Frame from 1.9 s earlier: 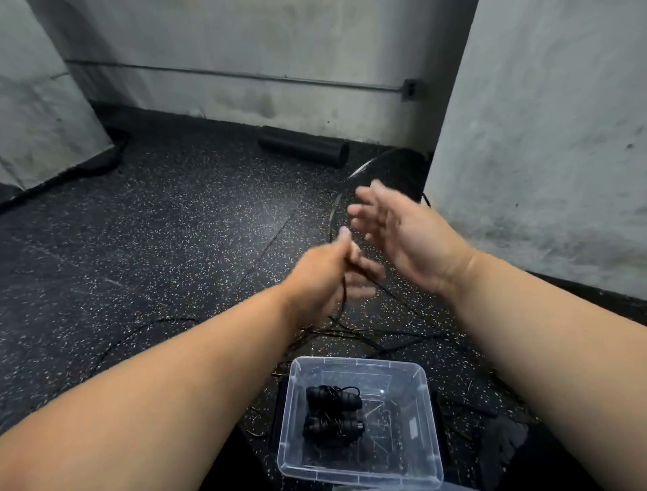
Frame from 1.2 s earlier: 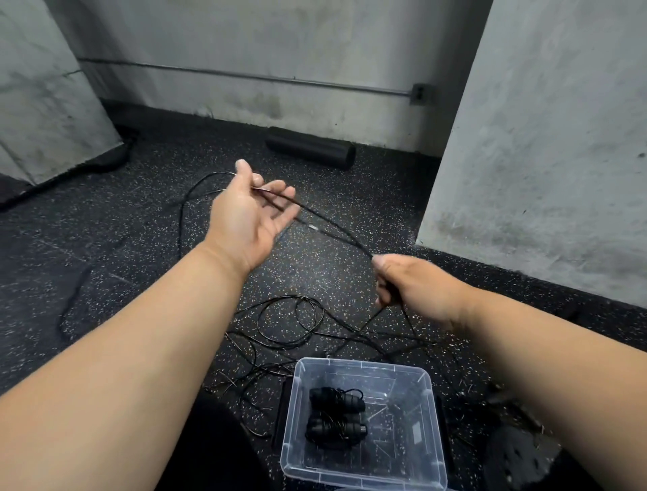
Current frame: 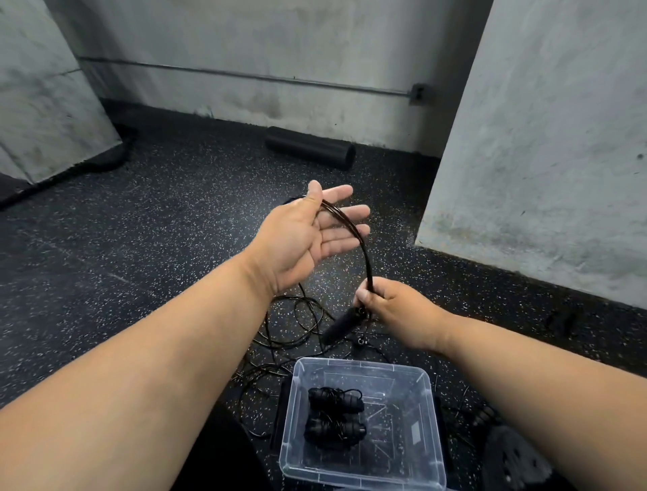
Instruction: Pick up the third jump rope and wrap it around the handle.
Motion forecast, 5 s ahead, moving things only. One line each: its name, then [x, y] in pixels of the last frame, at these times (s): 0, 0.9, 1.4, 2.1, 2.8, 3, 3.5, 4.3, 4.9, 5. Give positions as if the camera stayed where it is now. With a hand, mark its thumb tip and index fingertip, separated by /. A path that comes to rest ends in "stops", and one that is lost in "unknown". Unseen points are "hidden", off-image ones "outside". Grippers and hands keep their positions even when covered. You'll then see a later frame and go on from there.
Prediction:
black jump rope with foam handles: [354, 309] [382, 301] [376, 316] [367, 330] [365, 334] [365, 332] [358, 299] [360, 320] [347, 220] [336, 214]
left hand: [313, 182]/[350, 193] [363, 310]/[364, 327] [352, 254]/[365, 263] [355, 280]/[367, 272] [381, 290]/[371, 275] [389, 280]/[369, 272] [349, 239]/[341, 230] [359, 351]/[352, 328] [365, 267]/[366, 252] [355, 261]/[357, 249]
right hand: [356, 292]/[356, 307] [391, 207]/[382, 229] [379, 250]/[357, 257] [377, 255]/[353, 259] [381, 237]/[350, 264] [384, 232]/[348, 258] [346, 292]/[334, 303] [370, 314]/[368, 307] [330, 347]/[315, 342] [336, 326]/[342, 336]

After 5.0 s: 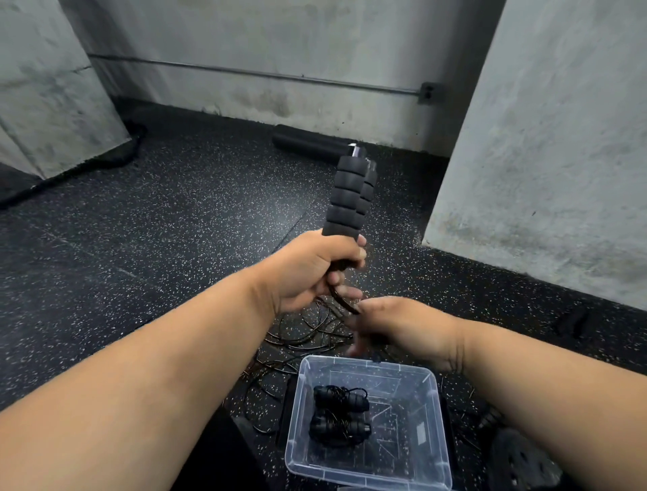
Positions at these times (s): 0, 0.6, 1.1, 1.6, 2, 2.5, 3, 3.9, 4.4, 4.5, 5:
black jump rope with foam handles: [347, 213] [348, 285] [390, 319] [364, 312] [377, 323] [339, 269] [347, 310] [377, 328] [345, 275] [331, 271] [334, 305]
left hand: [366, 259]/[367, 248] [330, 322]/[330, 300] [367, 333]/[374, 308] [332, 320]/[352, 300] [352, 332]/[360, 314] [357, 311]/[348, 259] [335, 330]/[346, 296] [362, 365]/[374, 314] [355, 310]/[356, 254] [334, 299]/[337, 255] [333, 319]/[335, 288]
right hand: [345, 324]/[351, 334] [377, 290]/[405, 299] [383, 282]/[398, 279] [396, 275]/[422, 273] [371, 244]/[392, 263] [349, 311]/[351, 324] [357, 319]/[370, 313] [367, 306]/[379, 296] [352, 293]/[362, 320] [343, 300]/[352, 312] [338, 322]/[355, 319]

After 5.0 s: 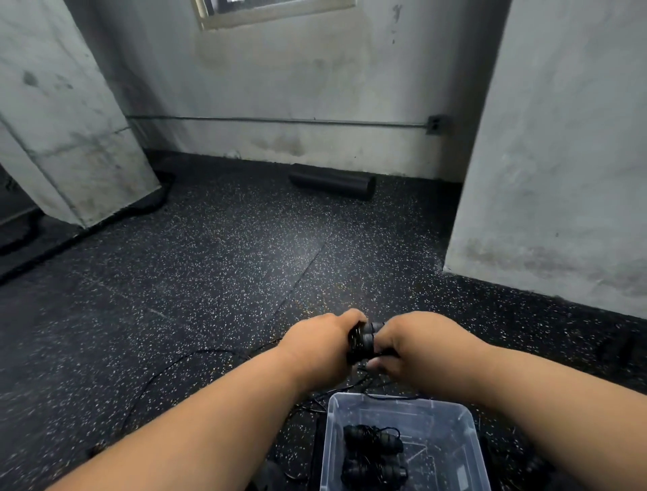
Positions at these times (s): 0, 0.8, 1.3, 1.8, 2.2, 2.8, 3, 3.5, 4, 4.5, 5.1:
black jump rope with foam handles: [361, 341] [383, 383] [401, 376] [381, 313] [354, 303] [410, 364] [408, 353] [365, 340] [378, 359] [409, 354] [381, 353]
left hand: [360, 355]/[360, 324] [371, 395]/[380, 348] [399, 410]/[410, 347] [396, 346]/[393, 289] [354, 327]/[349, 291] [407, 382]/[410, 330] [408, 374]/[417, 305] [358, 361]/[362, 316] [383, 388]/[381, 342] [422, 402]/[419, 333] [376, 372]/[384, 322]
right hand: [366, 360]/[382, 356] [371, 371]/[383, 348] [395, 345]/[419, 347] [401, 326]/[394, 338] [386, 337]/[394, 341] [400, 325]/[415, 327] [414, 319]/[421, 323] [388, 359]/[402, 359] [396, 371]/[404, 363] [409, 319]/[424, 334] [406, 372]/[423, 367]

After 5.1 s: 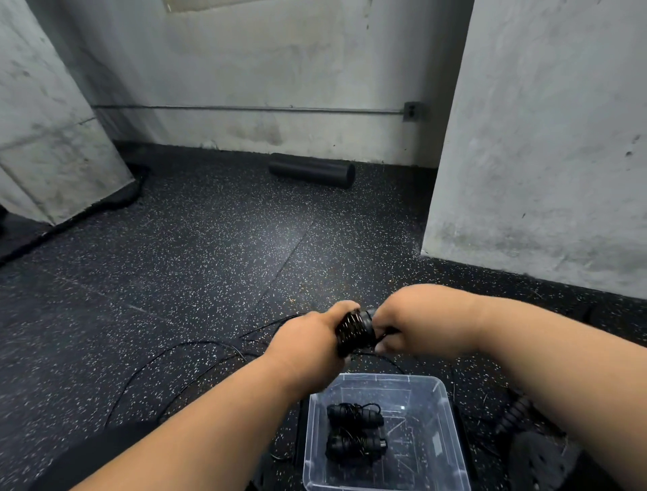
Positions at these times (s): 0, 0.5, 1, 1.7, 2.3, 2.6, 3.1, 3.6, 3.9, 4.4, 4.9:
black jump rope with foam handles: [354, 331] [379, 332] [355, 289] [353, 292] [362, 293] [365, 300] [378, 313] [378, 306] [391, 340] [392, 389] [396, 368]
left hand: [351, 350]/[357, 302] [388, 369]/[389, 309] [379, 319]/[366, 292] [378, 313]/[383, 309] [384, 319]/[383, 306] [393, 328]/[380, 305] [395, 351]/[373, 284] [394, 344]/[373, 274] [407, 386]/[404, 313] [387, 431]/[400, 381] [392, 409]/[404, 346]
right hand: [377, 346]/[392, 341] [390, 292]/[394, 300] [379, 290]/[383, 309] [393, 305]/[387, 300] [388, 296]/[382, 302] [382, 301]/[390, 321] [387, 324]/[392, 339] [391, 305]/[397, 312] [399, 273]/[399, 284] [366, 296]/[371, 307] [399, 264]/[403, 282]

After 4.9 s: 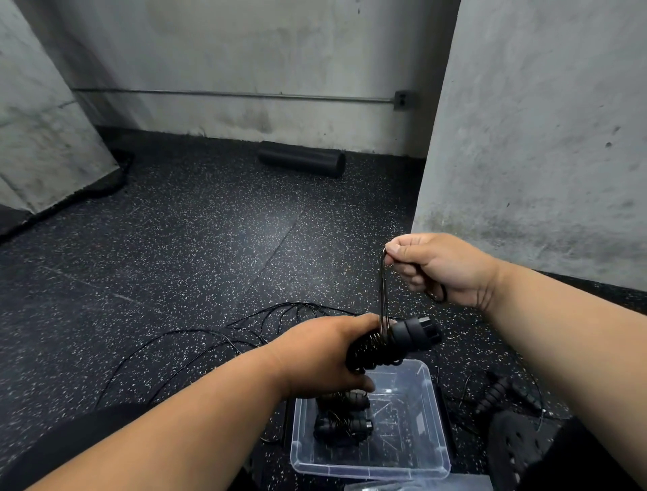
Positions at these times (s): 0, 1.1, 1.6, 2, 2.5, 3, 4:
black jump rope with foam handles: [378, 346] [340, 275] [336, 275] [326, 273] [330, 277] [335, 280] [310, 266]
left hand: [374, 385]/[387, 326] [356, 281]/[351, 272] [349, 276]/[355, 276] [341, 269]/[337, 269] [345, 269]/[339, 270] [355, 271]/[345, 270] [337, 266]/[318, 261]
right hand: [383, 247]/[386, 264] [379, 258]/[371, 264] [374, 266]/[370, 271] [365, 267]/[355, 277] [364, 267]/[357, 278] [369, 263]/[365, 276] [339, 291]/[350, 292]

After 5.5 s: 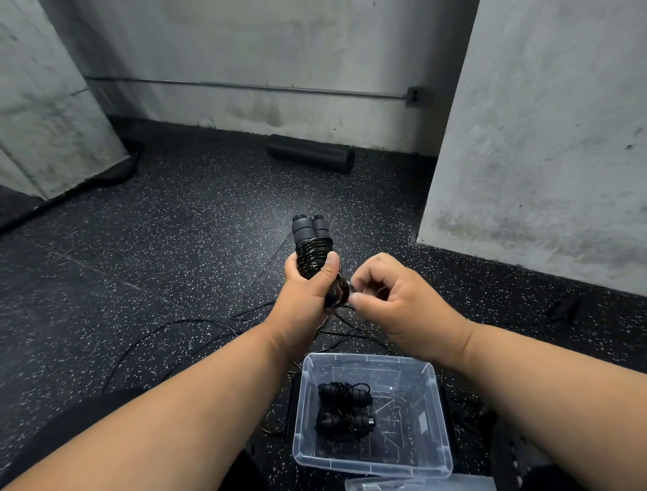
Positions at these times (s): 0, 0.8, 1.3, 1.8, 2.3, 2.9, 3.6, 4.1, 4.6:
black jump rope with foam handles: [316, 259] [359, 282] [362, 292] [358, 300] [361, 313] [360, 334] [360, 320] [357, 302] [355, 299]
left hand: [337, 253]/[318, 249] [367, 279]/[365, 279] [380, 299]/[370, 287] [377, 309]/[364, 295] [379, 325]/[370, 310] [379, 348]/[366, 333] [387, 333]/[371, 323] [362, 283]/[361, 295] [362, 285]/[358, 286]
right hand: [349, 300]/[357, 300] [385, 255]/[387, 262] [379, 261]/[371, 272] [378, 278]/[371, 280] [379, 289]/[384, 298] [370, 316]/[382, 325] [379, 304]/[386, 302] [374, 281]/[383, 282] [378, 288]/[374, 288]

